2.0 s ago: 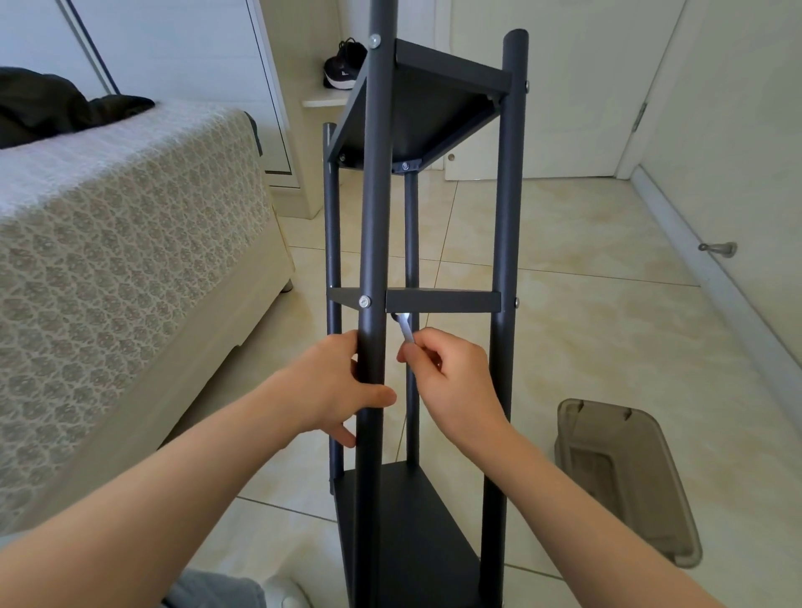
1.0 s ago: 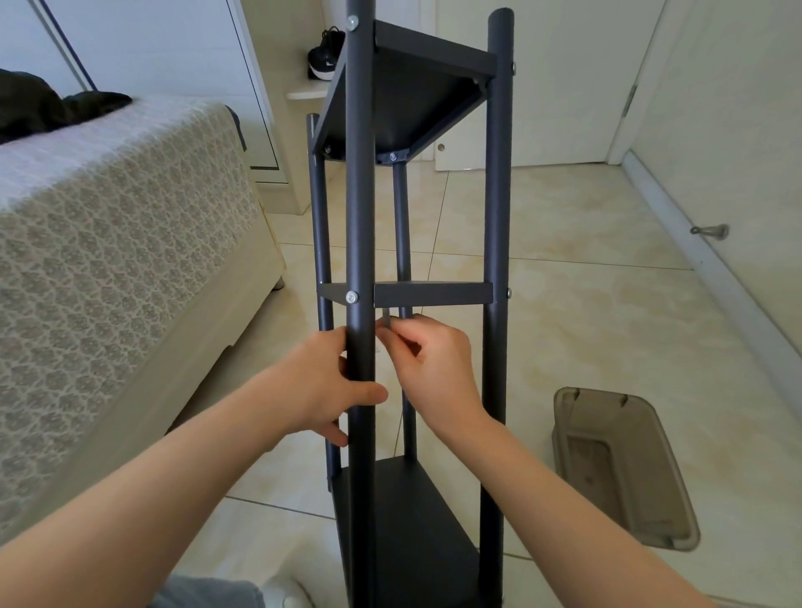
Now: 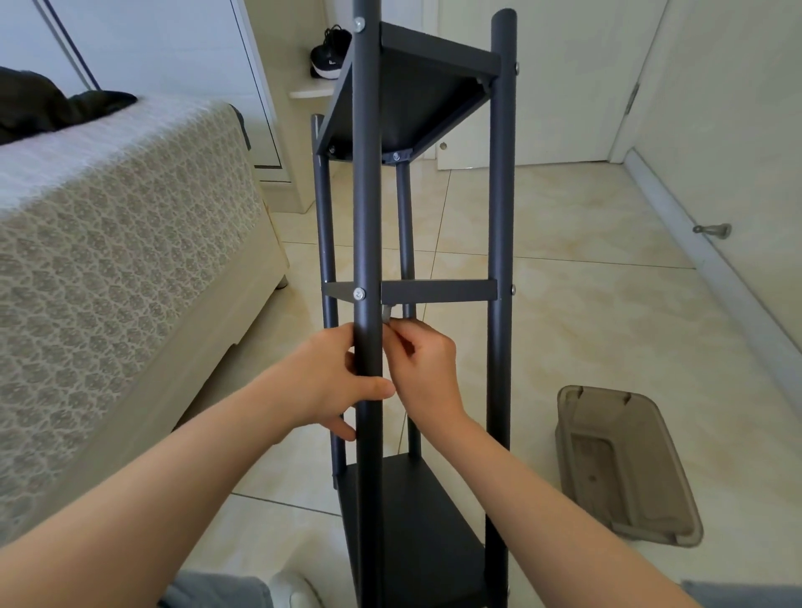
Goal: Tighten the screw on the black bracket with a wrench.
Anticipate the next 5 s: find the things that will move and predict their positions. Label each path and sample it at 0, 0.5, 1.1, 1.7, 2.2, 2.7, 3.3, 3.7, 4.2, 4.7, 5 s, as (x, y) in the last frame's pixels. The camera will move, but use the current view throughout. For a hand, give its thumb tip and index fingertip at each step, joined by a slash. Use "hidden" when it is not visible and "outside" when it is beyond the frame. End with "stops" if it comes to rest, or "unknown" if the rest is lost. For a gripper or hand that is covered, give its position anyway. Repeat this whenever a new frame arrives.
black three-tier shelf rack: (416, 297) (415, 299) (431, 301) (450, 288) (439, 287) (429, 287) (420, 296) (430, 295) (418, 290) (418, 276) (417, 276)
small silver wrench: (387, 315) (445, 364) (528, 231) (510, 160) (481, 170) (445, 176) (383, 189) (398, 185) (456, 274) (428, 329) (410, 323)
left hand: (394, 390)/(381, 346) (392, 388)/(375, 339) (401, 400)/(388, 351) (389, 390)/(375, 341) (369, 373)/(348, 339) (371, 380)/(343, 369) (405, 381)/(385, 343) (414, 378)/(398, 337) (402, 367)/(388, 324) (404, 350)/(389, 312) (398, 349)/(375, 312)
right hand: (383, 326)/(376, 342) (452, 372)/(466, 405) (521, 251)/(508, 271) (506, 189)/(514, 201) (480, 202)/(484, 218) (440, 208)/(439, 219) (383, 219)/(369, 238) (400, 215)/(373, 234) (449, 294)/(438, 300) (426, 346)/(418, 353) (410, 338)/(396, 351)

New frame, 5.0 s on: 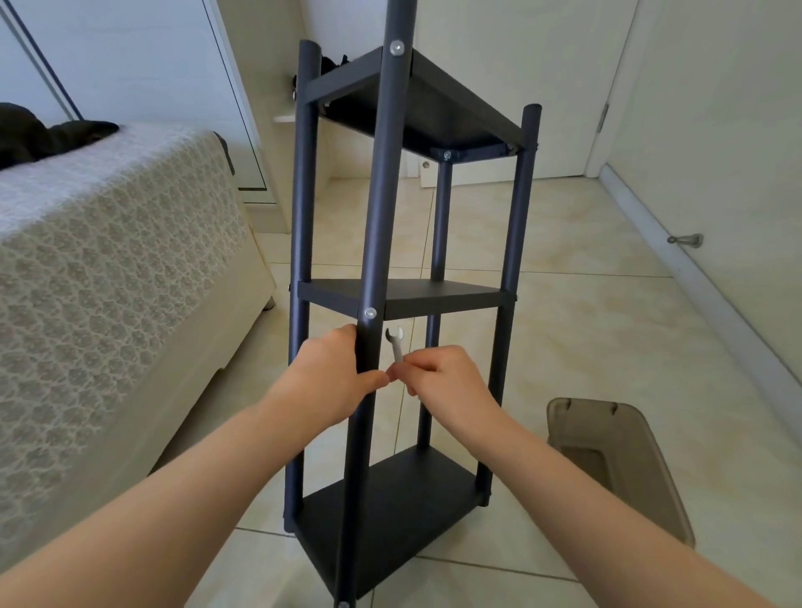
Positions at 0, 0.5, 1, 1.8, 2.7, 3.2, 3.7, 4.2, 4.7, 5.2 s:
small silver wrench: (396, 347) (379, 338) (366, 335) (358, 324) (358, 319) (371, 329) (367, 322) (359, 314) (361, 312) (366, 327)
left hand: (385, 373)/(361, 336) (367, 371)/(348, 337) (359, 371)/(341, 334) (352, 367)/(336, 329) (353, 360)/(340, 327) (347, 362)/(334, 325) (353, 361)/(337, 325) (353, 359)/(339, 321) (355, 358)/(341, 325) (355, 356)/(338, 319)
right hand: (396, 362)/(383, 375) (379, 354)/(364, 367) (369, 346)/(356, 358) (353, 327)/(348, 332) (353, 320)/(347, 336) (371, 340)/(359, 348) (372, 329)/(359, 337) (357, 318)/(352, 323) (354, 313)/(352, 314) (366, 337)/(350, 344)

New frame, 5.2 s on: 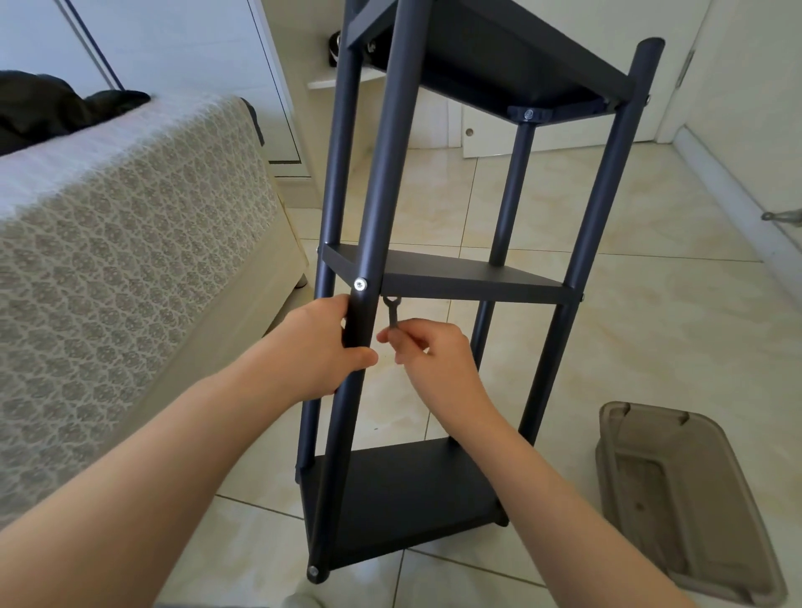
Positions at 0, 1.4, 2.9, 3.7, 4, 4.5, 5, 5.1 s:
black three-tier shelf rack: (439, 276) (427, 274) (431, 275) (437, 278) (434, 283) (455, 290) (476, 297) (475, 298)
small silver wrench: (392, 316) (386, 308) (385, 300) (503, 350) (595, 387) (620, 458) (643, 524) (647, 537)
left hand: (378, 351)/(360, 306) (373, 350)/(357, 310) (377, 351)/(360, 307) (375, 363)/(360, 319) (371, 366)/(351, 321) (376, 378)/(359, 332) (387, 378)/(374, 344) (386, 382)/(372, 349)
right hand: (391, 327)/(374, 334) (389, 317)/(376, 325) (384, 304)/(381, 300) (510, 375)/(501, 384) (613, 410)/(624, 435) (675, 500)/(670, 487) (692, 490)/(682, 489) (689, 483)/(681, 486)

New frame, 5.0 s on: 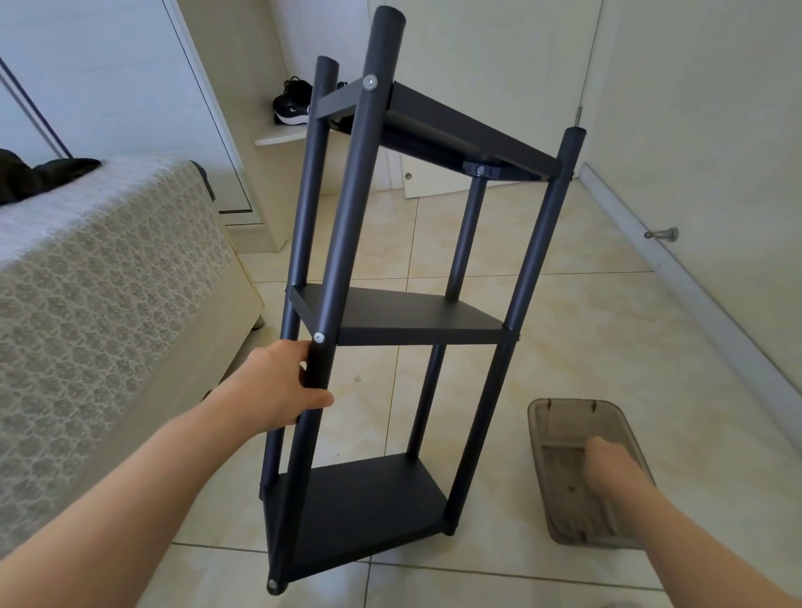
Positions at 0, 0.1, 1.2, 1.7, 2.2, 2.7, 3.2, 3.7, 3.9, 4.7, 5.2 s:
black three-tier shelf rack: (399, 318) (398, 320) (408, 338) (374, 309) (353, 266) (326, 119) outside outside outside outside outside
left hand: (332, 392)/(318, 365) (331, 396)/(317, 369) (340, 329)/(313, 272) (302, 215)/(295, 207) (282, 189)/(285, 193) (237, 79)/(238, 77) outside outside outside outside outside
right hand: (599, 462)/(594, 464) (596, 457)/(592, 461) (541, 289)/(558, 267) (499, 247)/(509, 234) (444, 207)/(444, 202) (421, 66)/(426, 75) outside outside outside outside outside

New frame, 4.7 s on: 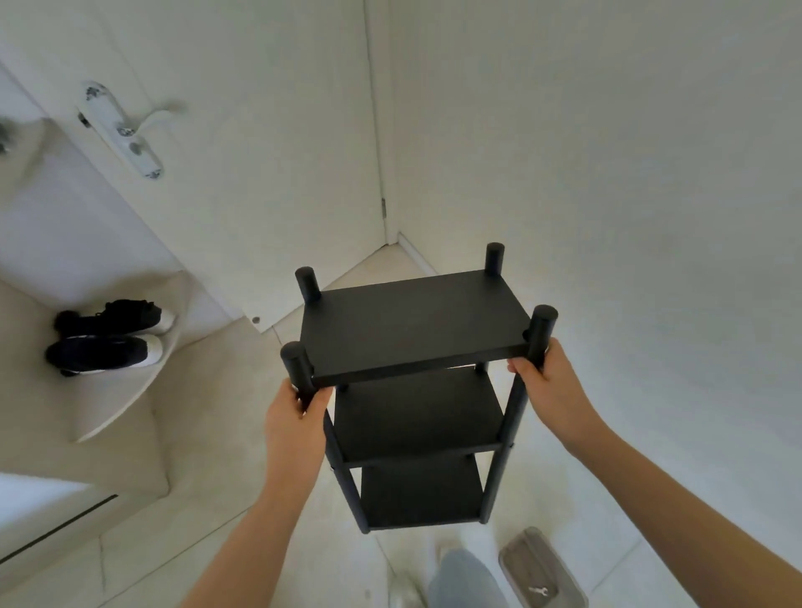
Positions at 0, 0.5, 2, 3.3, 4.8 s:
black three-tier shelf rack: (419, 401) (481, 324) (539, 321) (549, 312) (546, 311)
left hand: (323, 383)/(324, 388) (410, 304)/(408, 297) (487, 304)/(486, 306) (500, 297)/(500, 294) (510, 288)/(508, 285)
right hand: (516, 356)/(518, 351) (566, 327)/(564, 316) (574, 365)/(571, 367) (570, 356)/(569, 354) (576, 347)/(586, 355)

